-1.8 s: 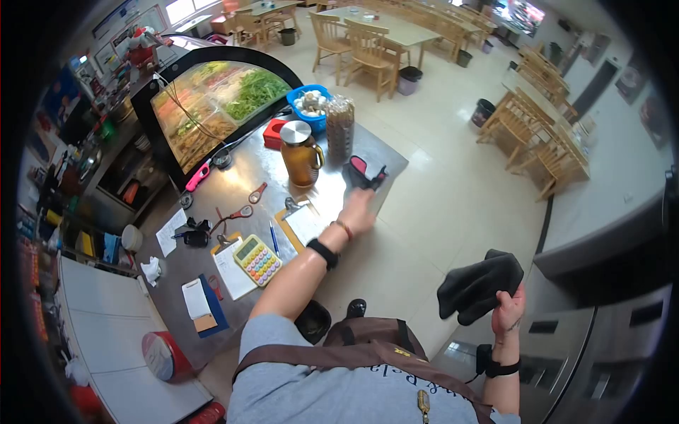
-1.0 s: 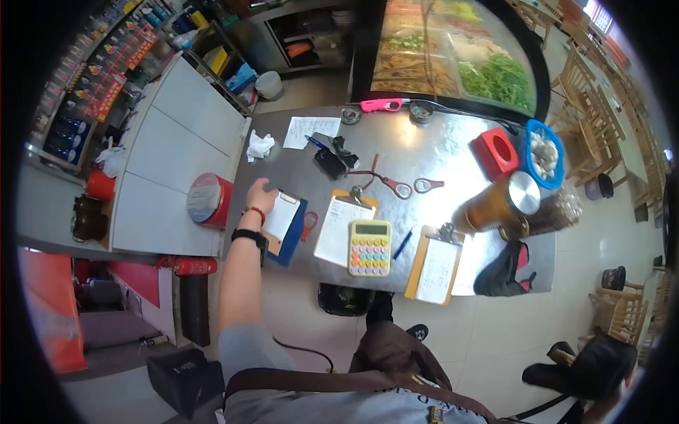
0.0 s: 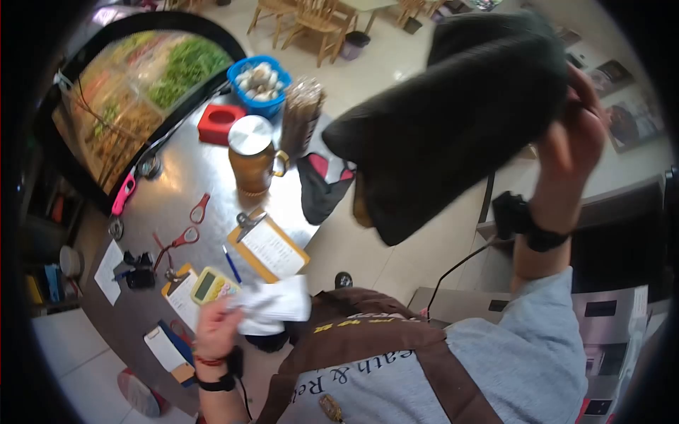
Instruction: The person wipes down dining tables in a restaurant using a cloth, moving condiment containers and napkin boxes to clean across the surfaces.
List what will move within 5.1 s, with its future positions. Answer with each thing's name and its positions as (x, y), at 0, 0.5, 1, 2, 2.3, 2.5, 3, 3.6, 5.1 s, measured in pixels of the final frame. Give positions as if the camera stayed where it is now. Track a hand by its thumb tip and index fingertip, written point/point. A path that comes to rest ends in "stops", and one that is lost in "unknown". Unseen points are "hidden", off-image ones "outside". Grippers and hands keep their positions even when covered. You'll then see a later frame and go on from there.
yellow and dark gray cleaning cloth: (456, 122) (511, 145) (547, 141) (554, 153) (483, 167) (430, 185) (430, 192) (443, 185) (446, 186)
crumpled white tissue: (272, 304) (475, 229) (465, 228) (440, 249) (434, 219) (425, 222) (463, 204) (343, 299) (342, 300)
left hand: (236, 314)/(243, 301) (481, 261)/(499, 224) (478, 244)/(490, 232) (474, 268)/(477, 254) (461, 220)/(455, 222) (435, 203)/(435, 211) (404, 170)/(420, 155) (424, 146)/(432, 121) (438, 181)/(445, 106)
right hand: (585, 96)/(554, 56) (562, 114)/(556, 93) (588, 125)/(593, 116) (597, 149)/(596, 123) (490, 154)/(494, 140) (447, 175)/(434, 167) (500, 216)/(514, 206) (387, 314)/(388, 286) (393, 308)/(400, 292)

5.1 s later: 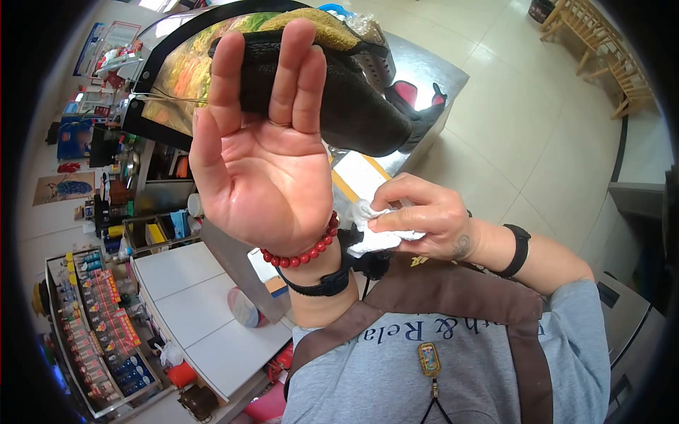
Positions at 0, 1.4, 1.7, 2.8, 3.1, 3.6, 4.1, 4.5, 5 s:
yellow and dark gray cleaning cloth: (329, 90) (311, 101) (313, 102) (320, 106) (343, 108) (423, 123) (424, 170) (392, 230) (434, 140)
crumpled white tissue: (380, 229) (383, 268) (374, 263) (392, 235) (474, 185) (650, 169) (517, 100) (294, 151) (312, 120)
left hand: (184, 124)/(230, 38) (174, 163)/(212, 64) unknown
right hand: (388, 245)/(376, 224) (380, 252)/(387, 242) (376, 253)/(386, 242) (396, 222)/(405, 218) (480, 148)/(473, 154) (640, 126)/(630, 126) (537, 72)/(521, 75) (332, 160)/(333, 150) (430, 143)/(418, 155)

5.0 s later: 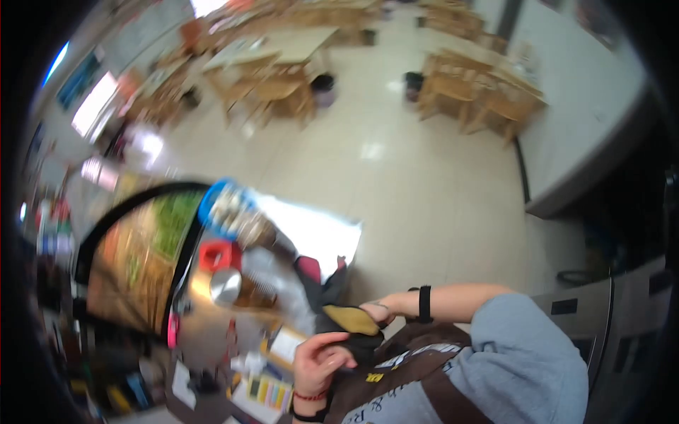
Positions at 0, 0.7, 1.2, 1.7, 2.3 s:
yellow and dark gray cleaning cloth: (348, 324) (446, 140) (452, 67) (476, 41) (465, 43)
left hand: (341, 356)/(340, 333) (443, 139)/(438, 131) (418, 48)/(427, 53) (456, 37)/(456, 36) (444, 36)/(443, 37)
right hand: (346, 325)/(340, 333) (455, 122)/(454, 136) (479, 61)/(475, 61) (489, 30)/(485, 28) (486, 43)/(488, 45)

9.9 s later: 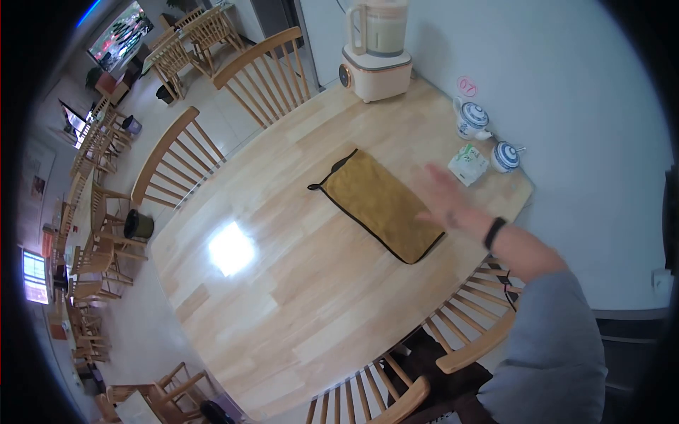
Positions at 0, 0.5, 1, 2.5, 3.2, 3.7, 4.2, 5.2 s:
yellow and dark gray cleaning cloth: (382, 204) hidden hidden (248, 418) outside outside outside outside

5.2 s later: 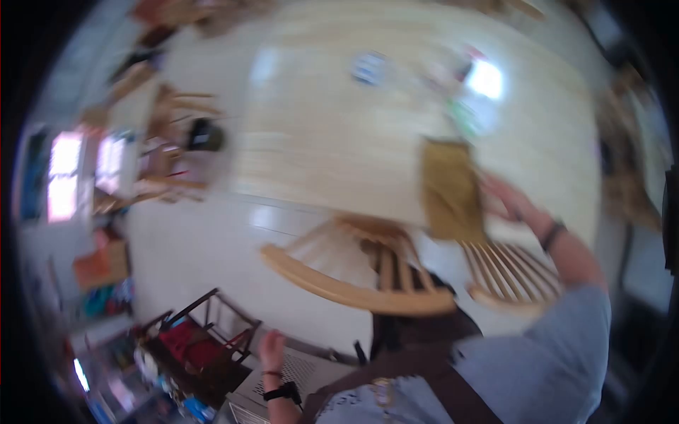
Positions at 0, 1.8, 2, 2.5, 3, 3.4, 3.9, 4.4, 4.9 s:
yellow and dark gray cleaning cloth: (452, 191) (452, 191) (452, 191) (452, 191) (452, 191) (457, 186) (316, 146) (276, 127) (382, 142)
left hand: (279, 340)/(276, 332) (228, 353)/(223, 338) (208, 292)/(206, 275) (239, 120)/(240, 106) (278, 80)/(280, 76) (208, 124)/(210, 122) (167, 116)/(163, 112) (235, 49)/(246, 37) (351, 76)/(393, 53)

